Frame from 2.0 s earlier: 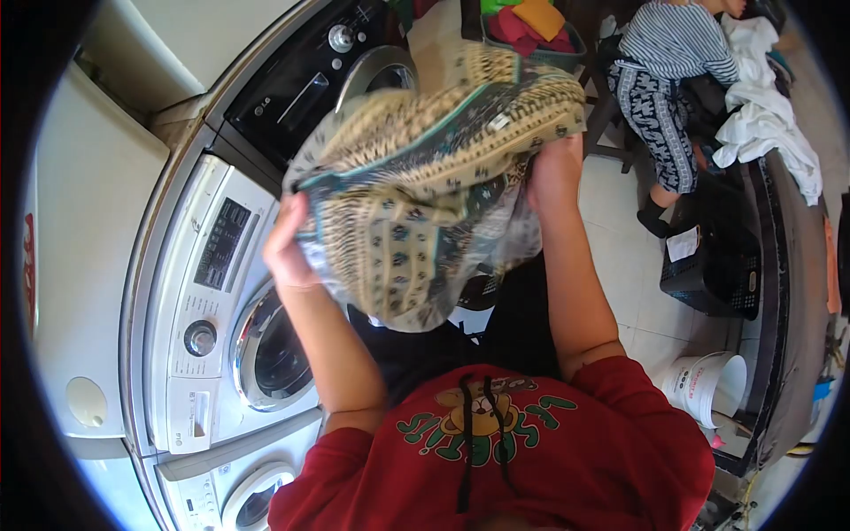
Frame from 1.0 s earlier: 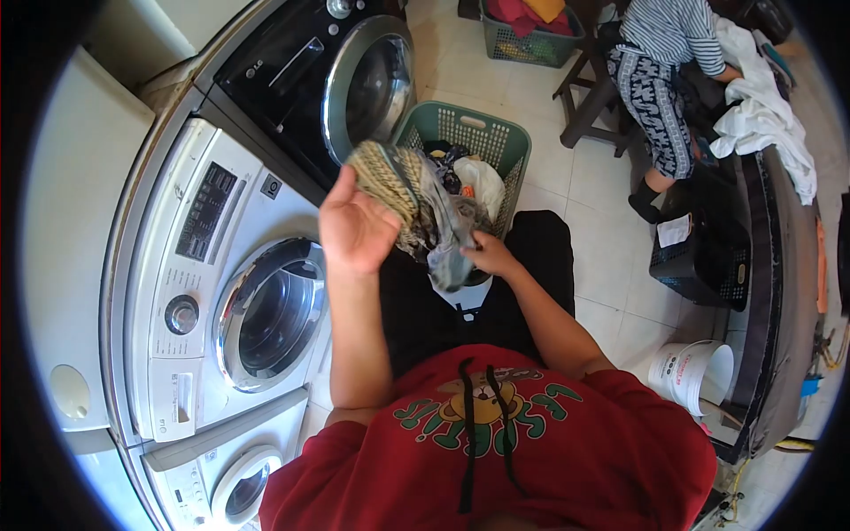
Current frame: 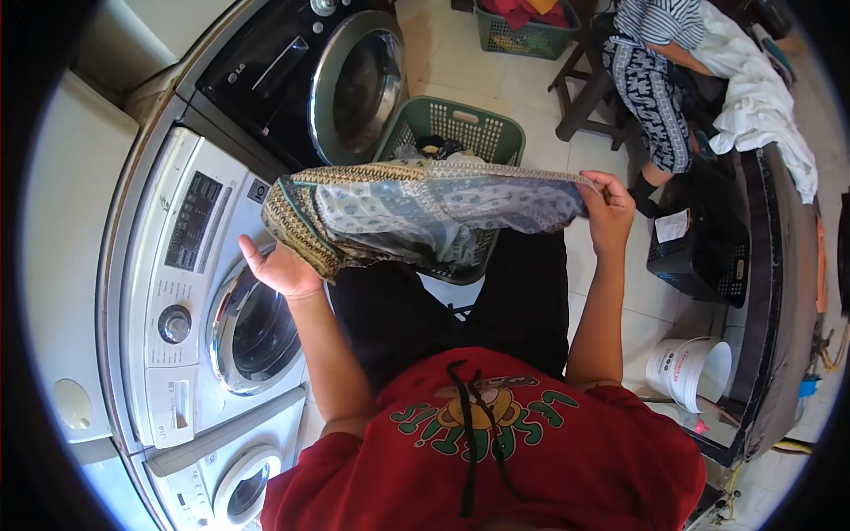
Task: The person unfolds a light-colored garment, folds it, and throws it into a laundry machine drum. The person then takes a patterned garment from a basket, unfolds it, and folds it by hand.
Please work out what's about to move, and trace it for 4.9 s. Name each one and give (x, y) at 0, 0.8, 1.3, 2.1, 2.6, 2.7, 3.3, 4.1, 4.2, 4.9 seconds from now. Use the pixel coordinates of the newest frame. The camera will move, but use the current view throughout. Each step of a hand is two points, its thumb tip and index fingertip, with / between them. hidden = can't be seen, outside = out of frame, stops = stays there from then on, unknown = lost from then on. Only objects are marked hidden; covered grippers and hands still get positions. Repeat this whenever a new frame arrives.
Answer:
beige and green patterned garment: (414, 212) (461, 255) (431, 250) (435, 188) (427, 190) (433, 190) (447, 190) (417, 203) (424, 199) (459, 240)
left hand: (244, 240)/(273, 202) (389, 286)/(443, 264) (410, 209)/(436, 215) (395, 118)/(418, 126) (323, 167)/(340, 183) (316, 172)/(336, 190) (310, 176)/(346, 164) (386, 194)/(413, 179) (403, 201)/(412, 181) (466, 248)/(467, 254)
right hand: (585, 192)/(592, 167) (487, 203)/(485, 181) (438, 253)/(426, 218) (537, 157)/(510, 152) (594, 175)/(576, 177) (620, 170)/(602, 165) (614, 171)/(603, 156) (455, 226)/(449, 198) (473, 198)/(467, 168) (467, 205)/(465, 179)

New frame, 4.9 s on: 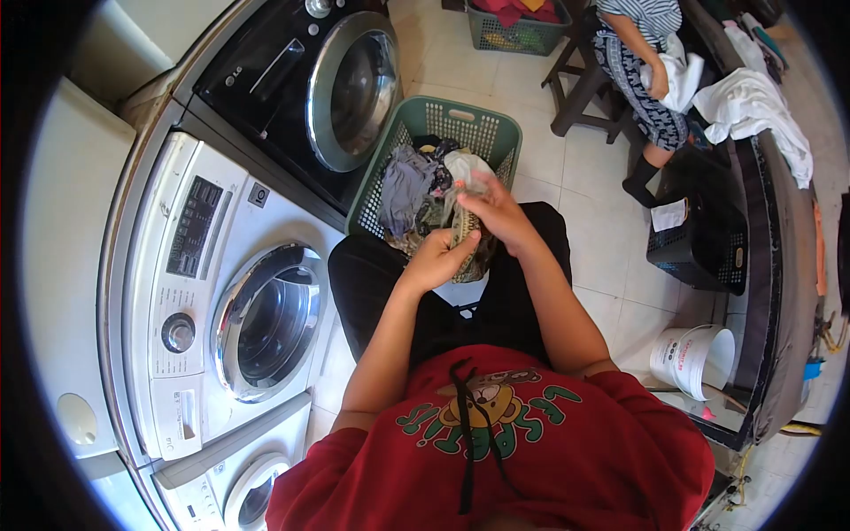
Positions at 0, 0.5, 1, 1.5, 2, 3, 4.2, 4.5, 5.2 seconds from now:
beige and green patterned garment: (465, 236) (421, 224) (414, 218) (409, 229) (401, 194) (421, 219) (439, 225) (443, 235) (438, 199)
left hand: (472, 243)/(473, 249) (384, 196)/(431, 187) (324, 197)/(386, 180) (315, 205)/(384, 180) (284, 211)/(348, 163) (344, 196)/(378, 183) (447, 229)/(458, 222) (414, 224)/(442, 219) (375, 156)/(419, 137)
right hand: (471, 200)/(468, 175) (448, 243)/(429, 216) (499, 212)/(495, 195) (475, 233)/(466, 205) (464, 209)/(464, 175) (487, 208)/(472, 223) (455, 228)/(449, 213) (473, 233)/(466, 227) (490, 216)/(486, 194)

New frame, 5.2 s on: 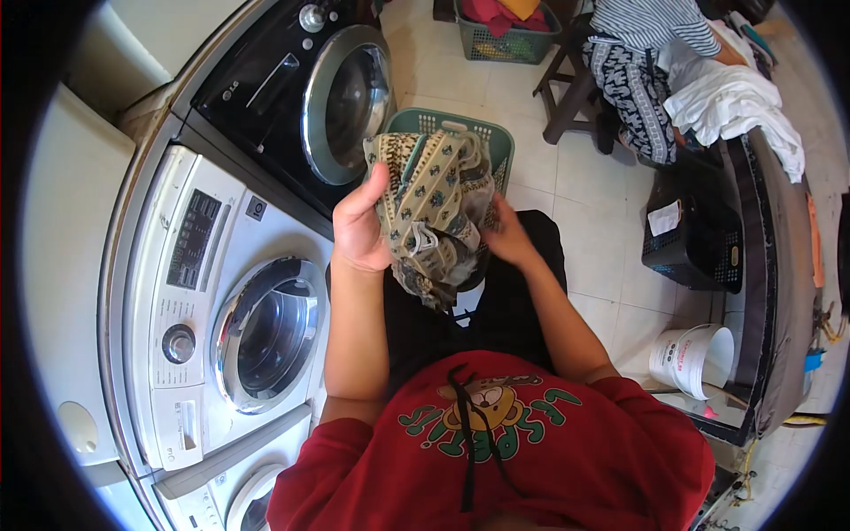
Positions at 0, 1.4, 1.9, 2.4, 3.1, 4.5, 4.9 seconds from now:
beige and green patterned garment: (432, 210) (365, 237) (397, 177) (377, 171) (431, 258) (418, 245) (449, 223)
left hand: (369, 169)/(411, 150) (233, 241)/(265, 193) (287, 182)/(309, 169) (229, 249)/(238, 222) (464, 283)/(466, 275) (402, 222)/(417, 211) (424, 260)/(425, 243)
right hand: (483, 225)/(479, 204) (448, 214)/(443, 205) (507, 181)/(500, 164) (535, 158)/(511, 127) (449, 245)/(435, 239) (447, 250)/(442, 219) (484, 189)/(469, 193)

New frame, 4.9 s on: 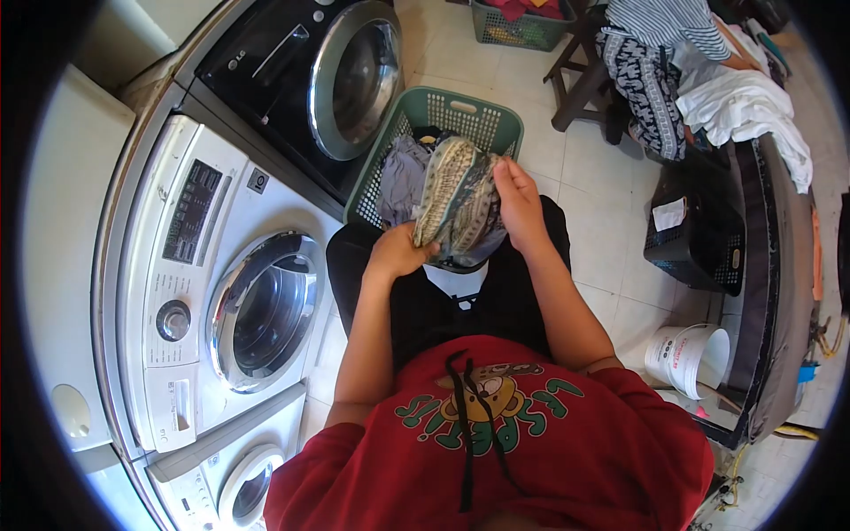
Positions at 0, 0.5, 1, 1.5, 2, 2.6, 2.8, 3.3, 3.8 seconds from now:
beige and green patterned garment: (458, 202) (437, 225) (425, 210) (427, 195) (458, 200) (501, 208) (485, 217) (477, 223) (499, 216)
left hand: (430, 239)/(432, 221) (397, 196)/(421, 187) (336, 189)/(358, 172) (359, 185)/(394, 158) (425, 211)/(440, 191) (431, 222)/(445, 216) (436, 391)/(535, 301) (434, 395)/(464, 394) (449, 248)/(457, 223)
right hand: (498, 168)/(482, 172) (480, 196)/(482, 177) (504, 197)/(498, 182) (469, 210)/(486, 162) (505, 188)/(496, 148) (537, 184)/(524, 151) (528, 192)/(515, 162) (520, 200)/(506, 171) (538, 187)/(526, 138)

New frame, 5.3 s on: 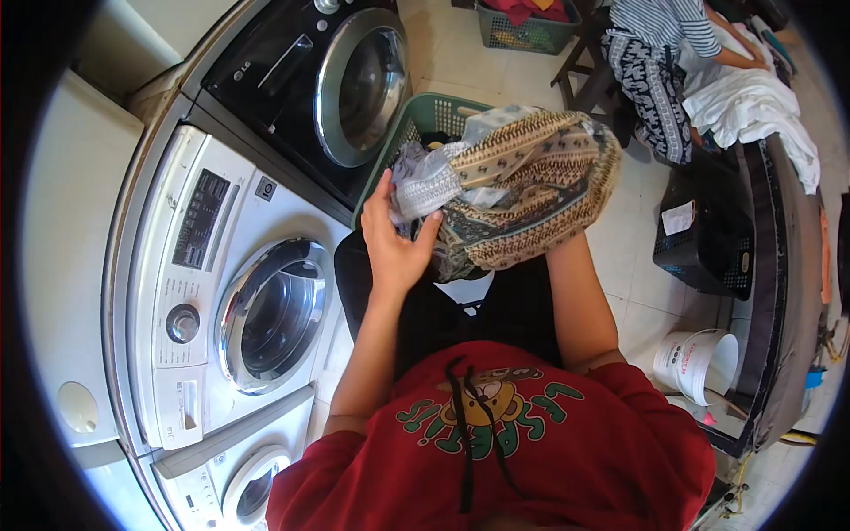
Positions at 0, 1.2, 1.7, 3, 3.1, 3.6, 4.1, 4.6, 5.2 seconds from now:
beige and green patterned garment: (511, 189) (462, 202) (464, 227) (433, 178) (434, 184) (433, 206) (436, 229) (408, 221) (445, 267)
left hand: (416, 214)/(411, 198) (348, 181)/(346, 164) (475, 277)/(475, 244) (338, 175)/(364, 165) (340, 182)/(365, 174) (407, 211)/(428, 205) (410, 220)/(423, 217) (371, 204)/(384, 200) (406, 292)/(422, 260)
right hand: (574, 160)/(541, 137) (560, 196)/(551, 185) (477, 214)/(471, 200) (511, 106)/(507, 97) (510, 111)/(507, 104) (432, 216)/(421, 197) (427, 273)/(415, 246) (466, 242)/(465, 232) (496, 232)/(484, 213)

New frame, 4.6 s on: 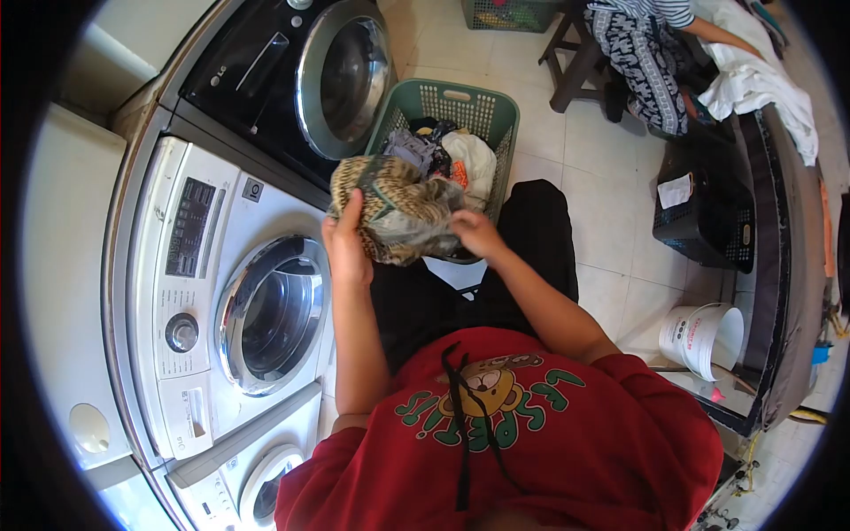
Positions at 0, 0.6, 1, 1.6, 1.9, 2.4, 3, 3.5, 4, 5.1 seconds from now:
beige and green patterned garment: (396, 210) (434, 255) (417, 234) (417, 206) (442, 226) (509, 184) (475, 193) (437, 218) (436, 193) (342, 140)
left hand: (353, 196)/(367, 191) (391, 284)/(406, 251) (373, 269)/(383, 243) (393, 203)/(389, 182) (437, 237)/(426, 207) (461, 252)/(448, 220) (455, 232)/(449, 199) (420, 223)/(420, 213) (312, 223)/(314, 215) (280, 133)/(310, 110)
right hand: (459, 226)/(457, 217) (486, 215)/(473, 196) (503, 196)/(489, 185) (443, 217)/(446, 153) (438, 240)/(437, 211) (546, 155)/(524, 141) (507, 155)/(489, 145) (461, 210)/(462, 189) (559, 168)/(553, 155) (458, 222)/(469, 178)

